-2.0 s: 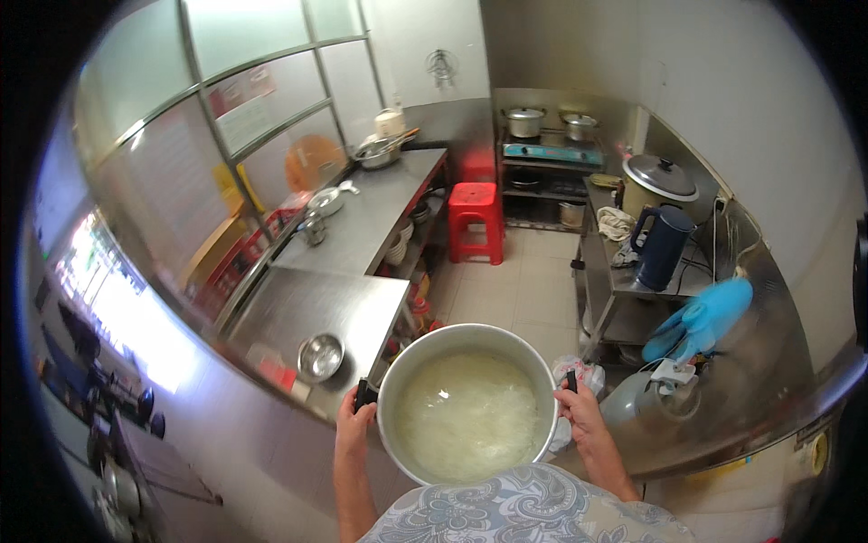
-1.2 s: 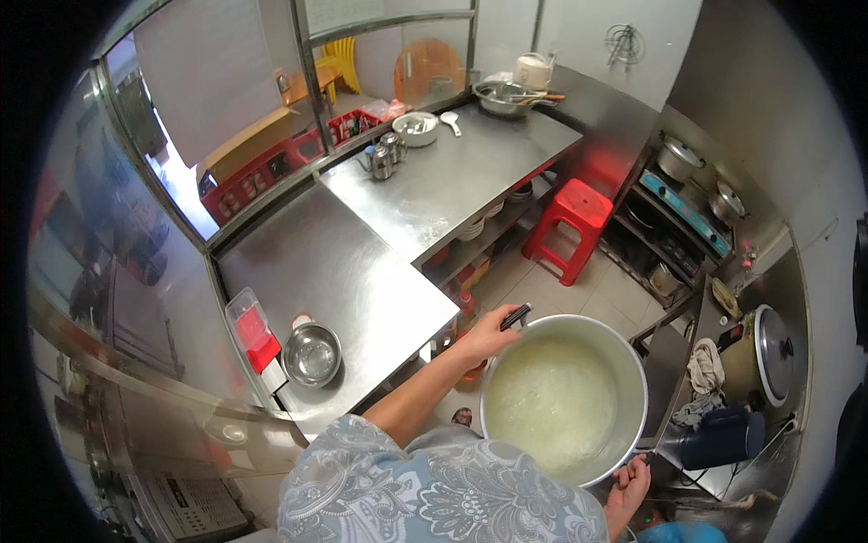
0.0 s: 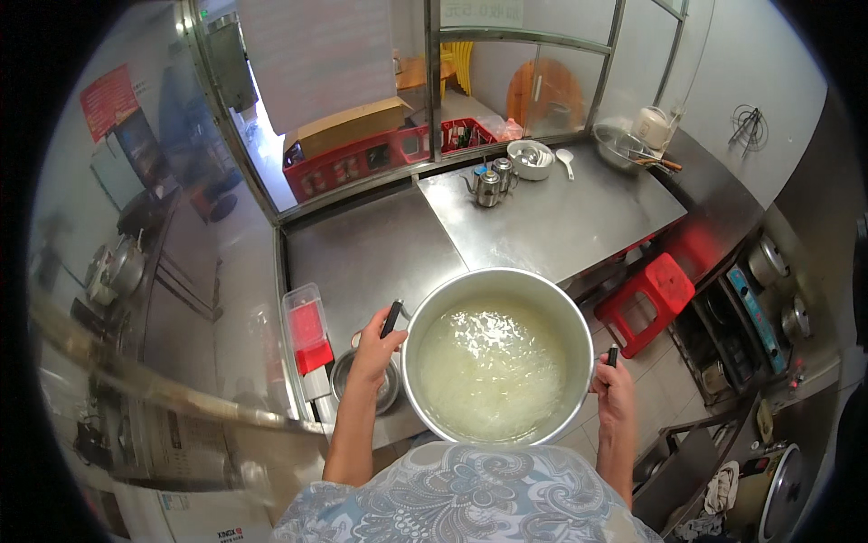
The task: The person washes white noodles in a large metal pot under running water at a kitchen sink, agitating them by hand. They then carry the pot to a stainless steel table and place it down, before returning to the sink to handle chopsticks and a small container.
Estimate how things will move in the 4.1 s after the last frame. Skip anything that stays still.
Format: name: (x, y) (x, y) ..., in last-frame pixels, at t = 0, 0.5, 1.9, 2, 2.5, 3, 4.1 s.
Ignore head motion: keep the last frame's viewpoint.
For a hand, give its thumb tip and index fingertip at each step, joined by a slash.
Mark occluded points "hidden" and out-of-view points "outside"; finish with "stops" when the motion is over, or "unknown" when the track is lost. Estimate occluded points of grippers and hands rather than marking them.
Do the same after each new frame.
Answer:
large metal pot with black handles: (496, 358) (463, 301) (420, 281) (420, 281) (420, 281) (420, 281) hidden
left hand: (407, 332)/(398, 309) (378, 256)/(378, 248) (411, 371)/(419, 351) (450, 447)/(467, 430) (452, 446)/(471, 432) (459, 525)/(478, 521) outside
right hand: (602, 369)/(604, 361) (558, 299)/(563, 299) (476, 456)/(471, 442) (469, 473)/(466, 461) outside outside outside

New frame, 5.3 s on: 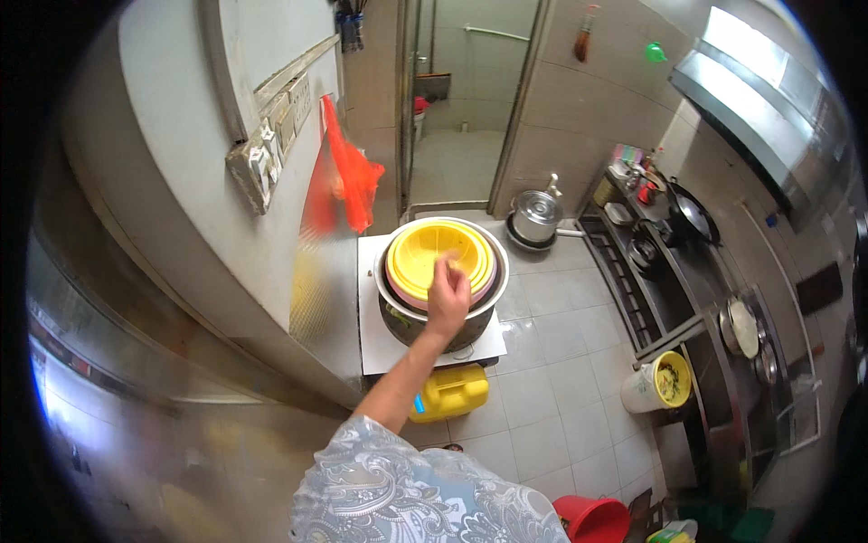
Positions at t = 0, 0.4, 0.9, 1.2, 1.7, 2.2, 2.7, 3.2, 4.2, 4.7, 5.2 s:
left hand: (461, 277)/(457, 262) (315, 125)/(275, 115) (457, 391)/(452, 382) (519, 419)/(515, 413) (565, 364)/(565, 358) (714, 412)/(721, 413) (734, 407)/(735, 406) (744, 441)/(743, 441) (719, 458)/(713, 456) (711, 448)/(710, 450) (710, 445)/(709, 445)
right hand: (547, 492)/(548, 489) (600, 459)/(599, 457) (585, 458)/(583, 453) (592, 465)/(592, 463) (631, 447)/(631, 445) (655, 482)/(650, 484) (681, 511)/(678, 513) (681, 509)/(679, 512) (708, 486)/(706, 491) (711, 480)/(705, 484) (720, 478)/(715, 481)

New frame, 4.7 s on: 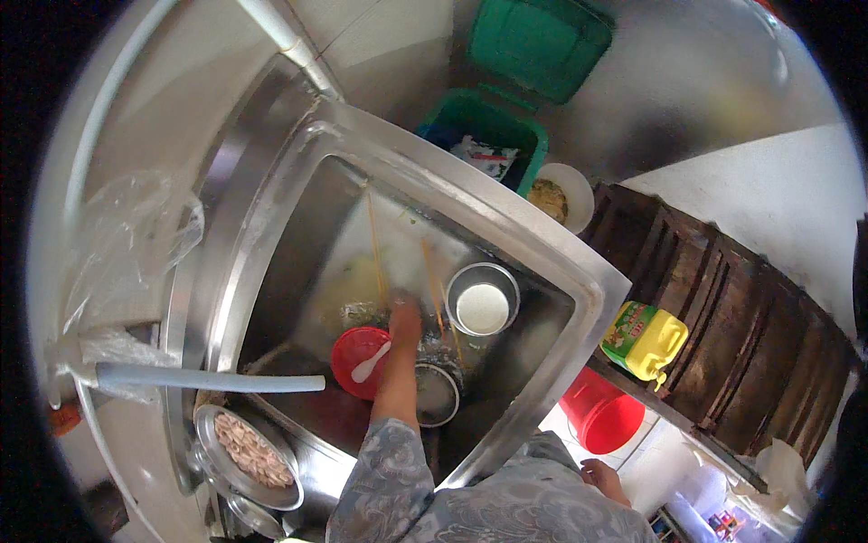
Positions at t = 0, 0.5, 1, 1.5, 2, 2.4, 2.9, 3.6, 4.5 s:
clump of green vegetable scraps: hidden hidden hidden (389, 302) (427, 284) (610, 194) hidden hidden hidden
left hand: (411, 310)/(409, 299) (406, 313)/(404, 309) (406, 313)/(403, 311) (399, 310)/(397, 306) (426, 287)/(420, 283) (608, 196)/(615, 190) (594, 174)/(596, 166) (407, 317)/(400, 311) (401, 320)/(396, 316)
right hand: (582, 474)/(583, 465) (583, 479)/(584, 470) (600, 334)/(600, 306) (574, 279)/(590, 243) (572, 280)/(588, 244) (569, 280)/(585, 245) (567, 280)/(585, 246) (575, 277)/(591, 241) (576, 279)/(591, 243)

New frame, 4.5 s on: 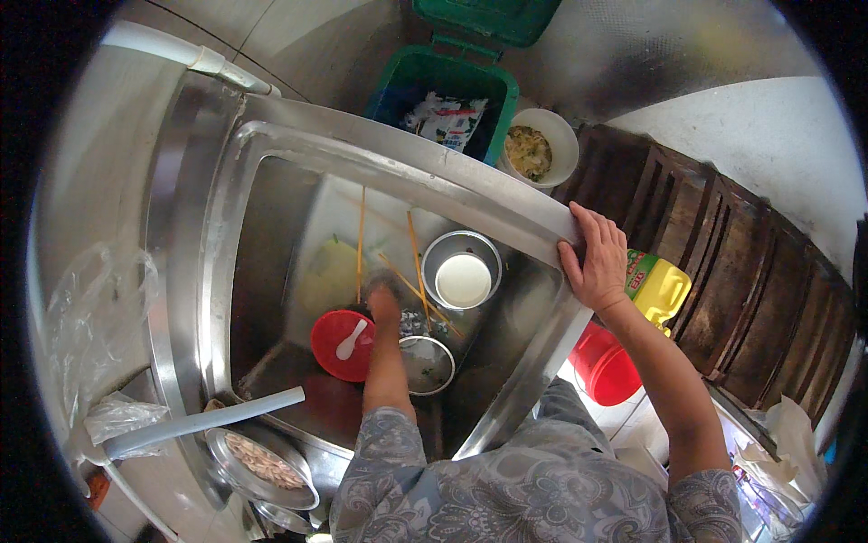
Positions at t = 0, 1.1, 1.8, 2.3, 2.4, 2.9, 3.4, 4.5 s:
left hand: (390, 295)/(384, 291) (427, 91)/(436, 80) (398, 302)/(389, 294) (388, 290)/(385, 286) (386, 288)/(385, 284) (389, 286)/(386, 281) (388, 292)/(387, 291) (390, 186)/(386, 174)

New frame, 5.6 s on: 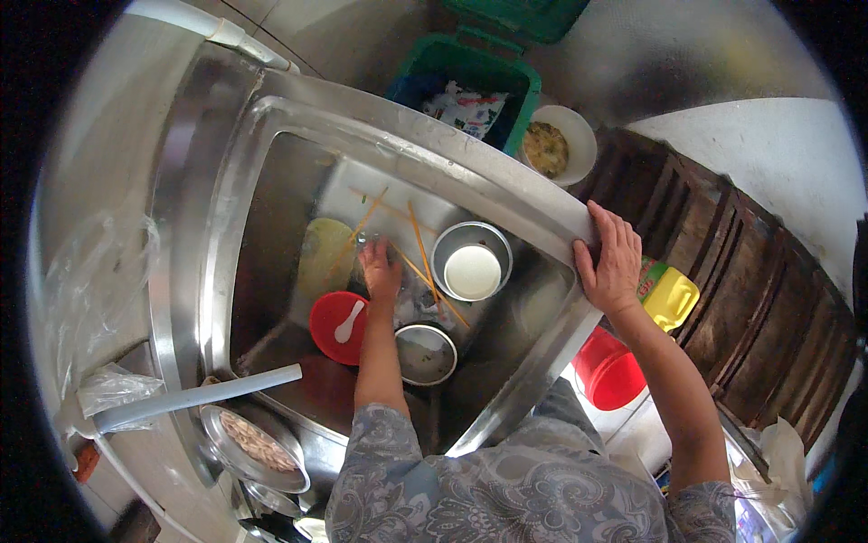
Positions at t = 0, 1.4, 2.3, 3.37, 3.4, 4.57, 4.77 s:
left hand: (391, 259)/(383, 235) (400, 276)/(392, 267) (390, 272)/(389, 264) (399, 201)/(401, 193) (390, 223)/(390, 215) (393, 275)/(391, 275) (393, 275)/(391, 275)

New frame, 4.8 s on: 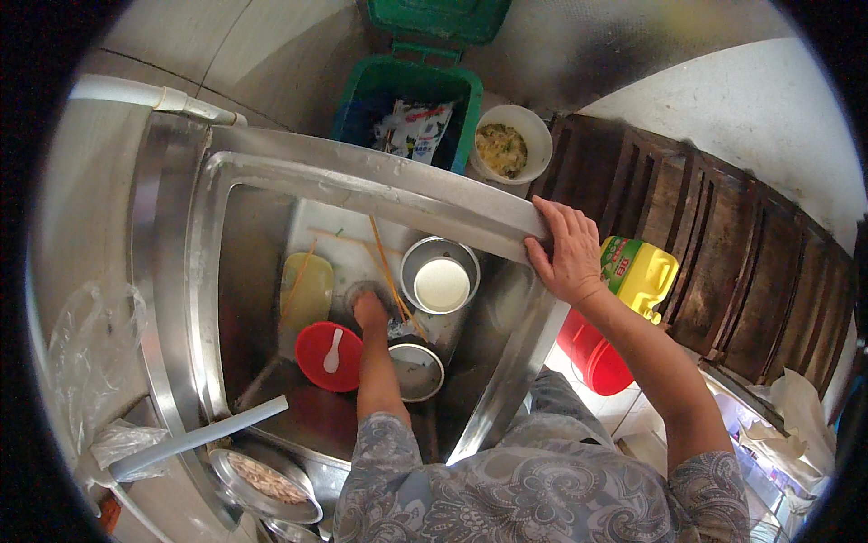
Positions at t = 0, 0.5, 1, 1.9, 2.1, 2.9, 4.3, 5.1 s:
left hand: (372, 299)/(370, 299) (375, 276)/(365, 269) (351, 206)/(344, 199) (374, 296)/(367, 290) (371, 291)/(367, 291) (356, 267)/(348, 261) (365, 289)/(357, 273) (352, 247)/(347, 243)

